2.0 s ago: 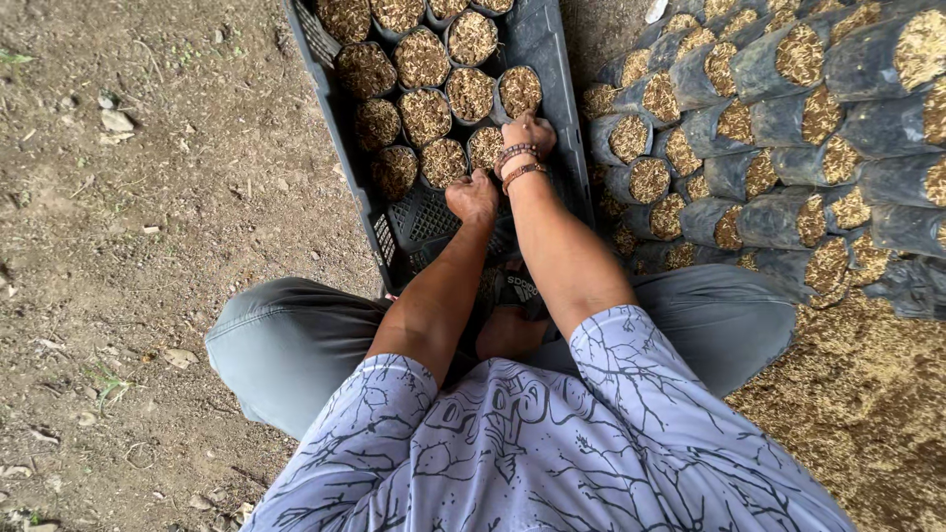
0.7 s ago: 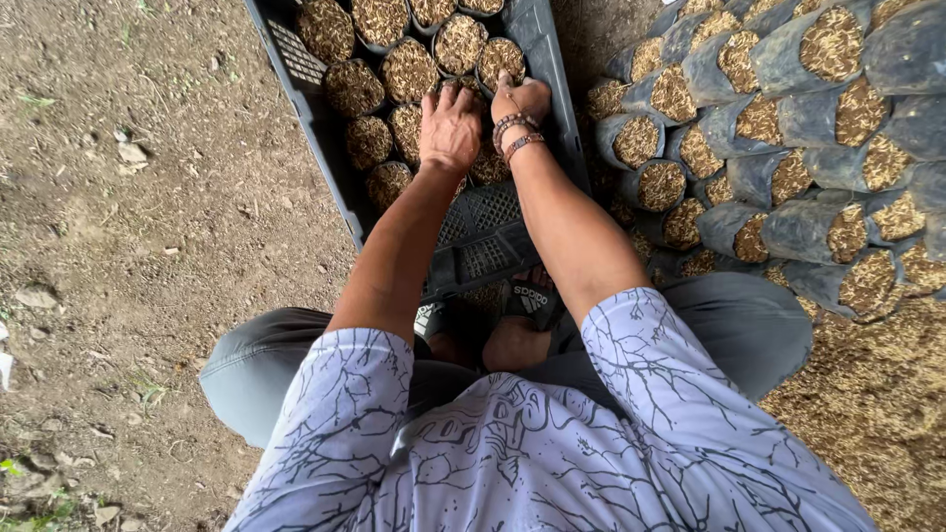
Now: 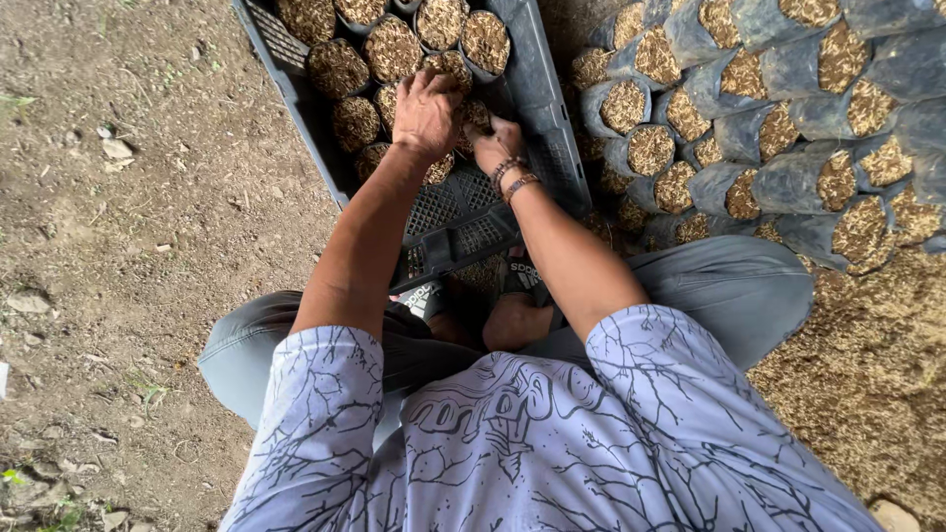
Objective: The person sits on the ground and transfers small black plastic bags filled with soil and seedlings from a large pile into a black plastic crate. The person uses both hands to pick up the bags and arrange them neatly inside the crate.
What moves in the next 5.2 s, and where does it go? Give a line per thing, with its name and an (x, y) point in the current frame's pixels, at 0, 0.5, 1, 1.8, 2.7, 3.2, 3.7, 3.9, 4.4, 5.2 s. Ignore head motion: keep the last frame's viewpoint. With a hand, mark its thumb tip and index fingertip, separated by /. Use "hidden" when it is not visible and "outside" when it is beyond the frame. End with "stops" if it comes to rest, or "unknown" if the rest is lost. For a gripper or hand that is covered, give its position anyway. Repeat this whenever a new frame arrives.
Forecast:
soil-filled black plastic bag: (473, 126) (449, 151) stops
soil-filled black plastic bag: (621, 106) (621, 106) (631, 151) (637, 135) (509, 105) (476, 125) stops
soil-filled black plastic bag: hidden hidden hidden hidden hidden hidden (797, 177) (798, 166) (772, 158) (419, 199)
soil-filled black plastic bag: hidden hidden hidden hidden hidden hidden (833, 221) (833, 221) (836, 221) (503, 192)
left hand: (458, 123)/(460, 93) (473, 122)/(471, 99) (586, 148)/(607, 130) (496, 152)/(498, 139) (489, 159)/(495, 138) (479, 141)/(474, 109) (733, 166)/(695, 170) (784, 159)/(737, 152) (726, 155)/(709, 143) (410, 208)/(408, 217)
right hand: (465, 128)/(476, 120) (495, 123)/(506, 111) (635, 166)/(615, 181) (634, 165)/(627, 162) (514, 115)/(515, 135) (513, 139)/(512, 149) (859, 179)/(873, 182) (853, 209)/(862, 216) (837, 225)/(835, 219) (531, 176)/(534, 177)

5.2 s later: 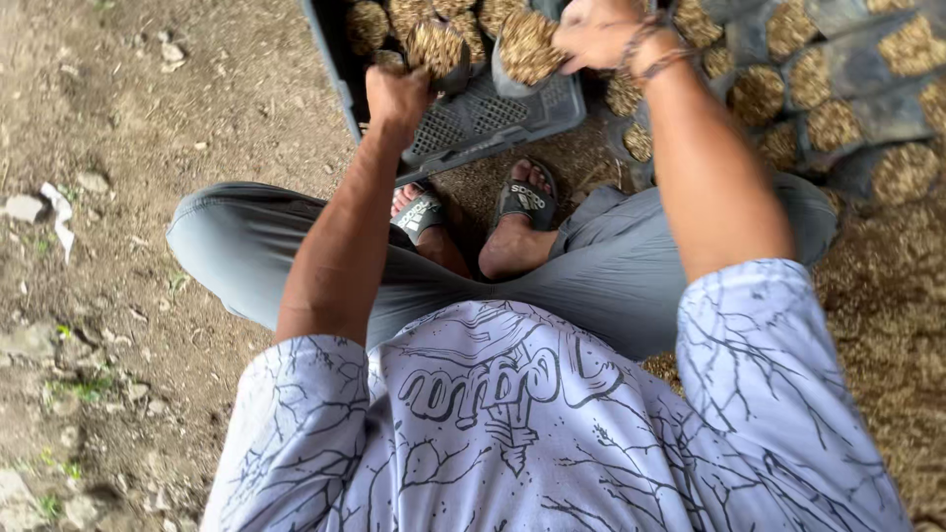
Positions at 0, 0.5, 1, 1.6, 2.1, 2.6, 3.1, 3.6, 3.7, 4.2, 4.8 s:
soil-filled black plastic bag: (438, 50) (412, 123) (400, 118) (398, 119) (404, 120) (418, 101) stops
soil-filled black plastic bag: (528, 50) (449, 128) (438, 117) (441, 121) (450, 112) (461, 101) stops
soil-filled black plastic bag: hidden hidden hidden hidden hidden (744, 76) (732, 73) (676, 10) (635, 17) (519, 88) (510, 97)
soil-filled black plastic bag: hidden hidden hidden hidden hidden hidden (794, 116) (794, 116) (794, 116) (805, 115) (593, 58)
left hand: (430, 72)/(427, 85) (411, 147)/(402, 148) (419, 141)/(406, 143) (420, 133)/(401, 140) (452, 100)/(419, 105) (701, 69)/(671, 60) (676, 97)/(676, 79) (635, 0)/(624, 5) outside/(588, 4) (505, 56)/(487, 49) (503, 74)/(502, 65)
right hand: (562, 44)/(566, 50) (468, 118)/(478, 122) (459, 108)/(469, 111) (451, 119)/(461, 103) (490, 75)/(491, 79) (760, 58)/(770, 63) (777, 138)/(777, 153) (798, 133)/(787, 147) (805, 137)/(796, 146) (816, 130)/(819, 128) (621, 49)/(638, 51)

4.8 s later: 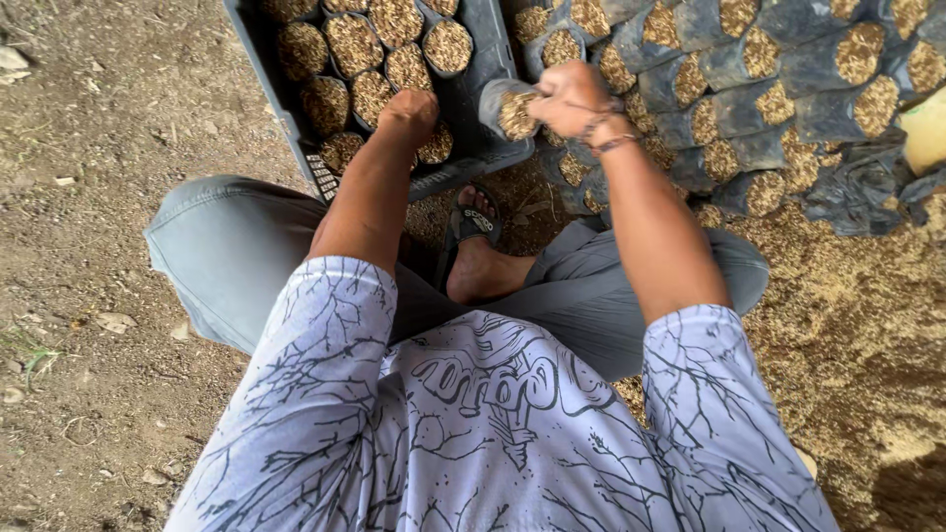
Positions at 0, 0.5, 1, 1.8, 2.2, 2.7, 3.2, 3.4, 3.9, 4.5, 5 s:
soil-filled black plastic bag: (433, 143) (436, 151) (436, 159) (433, 155) (432, 150) (425, 142) (417, 133) stops
soil-filled black plastic bag: (511, 112) (472, 143) (475, 146) (459, 125) stops
soil-filled black plastic bag: (560, 50) (560, 50) (560, 50) (560, 67) (568, 55) (468, 80) (458, 96) (449, 94) (459, 89) (438, 77) (438, 77)
left hand: (424, 121)/(423, 113) (433, 140)/(439, 118) (445, 139)/(452, 136) (447, 136)/(440, 134) (446, 132)/(442, 123) (448, 151)/(438, 128) (446, 118)/(445, 104) (435, 108)/(447, 84) (446, 111)/(452, 93) (540, 127)/(526, 123) (563, 118)/(540, 121)
right hand: (537, 107)/(552, 109) (483, 126)/(485, 122) (484, 132)/(480, 127) (549, 78)/(546, 86) (564, 83)/(564, 91) (473, 103)/(483, 108) (474, 110)/(476, 117) (463, 105)/(474, 100) (469, 100)/(468, 113) (614, 159)/(610, 148) (607, 151)/(612, 142)

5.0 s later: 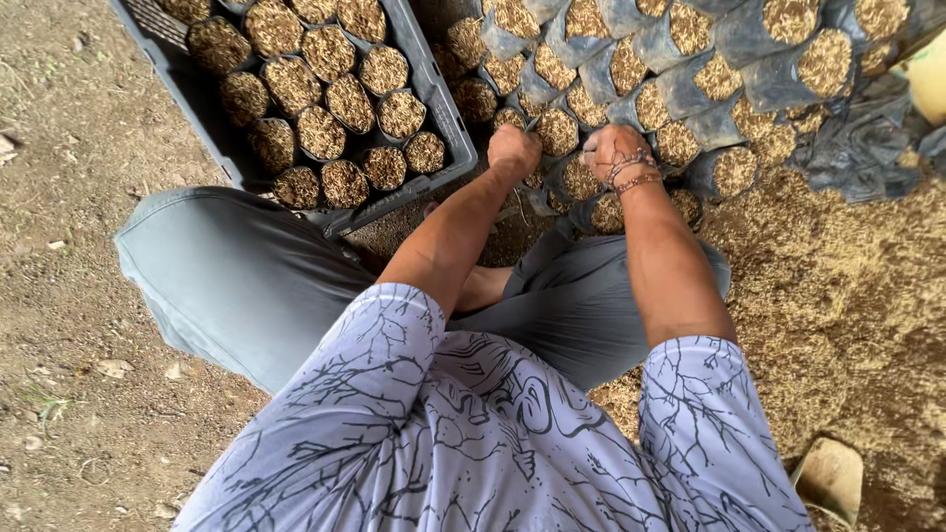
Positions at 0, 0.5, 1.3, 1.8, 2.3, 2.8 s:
soil-filled black plastic bag: (510, 124) (506, 113) (442, 37) (239, 20) (180, 6) (177, 1)
soil-filled black plastic bag: (582, 176) (580, 164) (566, 122) (353, 19) outside outside
left hand: (535, 135)/(514, 142) (531, 128)/(518, 131) (408, 46)/(393, 56) (227, 46)/(239, 59) (181, 15)/(194, 27) (176, 1)/(199, 24)
right hand: (582, 159)/(587, 150) (584, 148)/(588, 149) (591, 101)/(587, 99) (383, 9)/(383, 13) outside outside

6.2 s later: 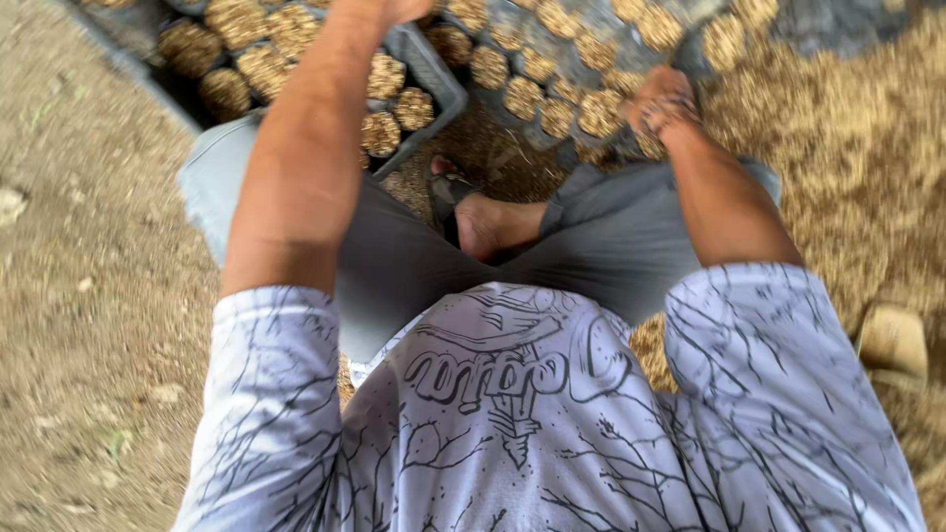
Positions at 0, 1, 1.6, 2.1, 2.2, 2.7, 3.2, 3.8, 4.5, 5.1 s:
soil-filled black plastic bag: hidden (160, 11) (119, 0) outside outside (129, 3) (109, 8) stops
soil-filled black plastic bag: hidden (234, 1) outside outside outside outside stops
right hand: (628, 118)/(642, 116) outside outside outside outside outside outside outside outside outside

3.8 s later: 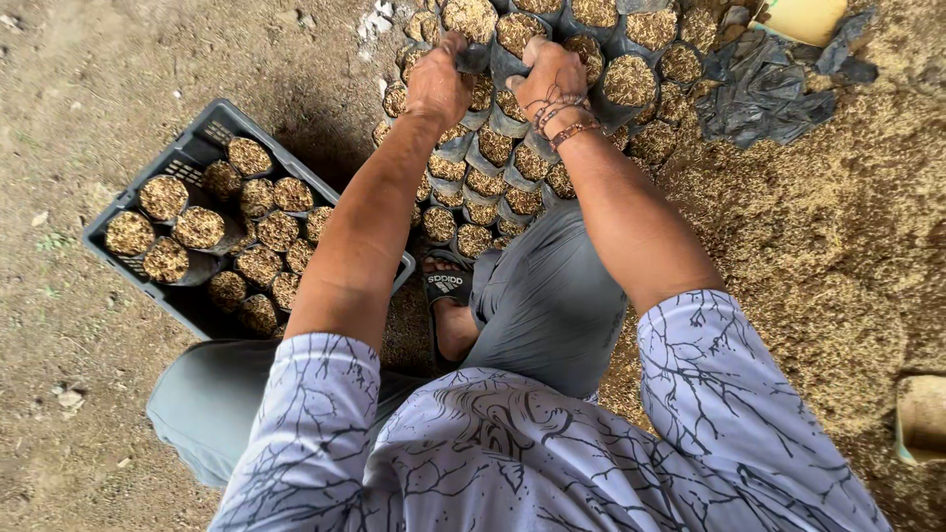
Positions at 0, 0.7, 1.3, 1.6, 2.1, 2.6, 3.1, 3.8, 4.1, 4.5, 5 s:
soil-filled black plastic bag: (470, 21) (476, 26) (271, 197) (224, 284) (234, 297) (237, 289) (201, 285) stops
soil-filled black plastic bag: (520, 37) (530, 37) (324, 158) (270, 252) (263, 266) (270, 257) (233, 252) stops
soil-filled black plastic bag: hidden hidden hidden hidden hidden hidden hidden (424, 59) (405, 58) (281, 207) (236, 331)
soil-filled black plastic bag: hidden hidden hidden hidden hidden hidden hidden (472, 80) (456, 74) (339, 161) (264, 296)
left hand: (462, 79)/(462, 40) (458, 66)/(464, 54) (268, 231)/(263, 226) (229, 314)/(229, 309) (236, 324)/(230, 319) (251, 309)/(227, 304) (309, 200)/(281, 172) (399, 100)/(417, 68) (398, 91)/(406, 84) (296, 227)/(292, 234) (257, 335)/(260, 340)
right hand: (509, 81)/(530, 64) (520, 80)/(539, 77) (324, 169)/(327, 158) (283, 271)/(289, 265) (268, 291)/(274, 282) (287, 279)/(284, 269) (400, 135)/(416, 126) (451, 113)/(466, 108) (445, 102)/(459, 108) (345, 185)/(361, 181) (281, 312)/(291, 303)

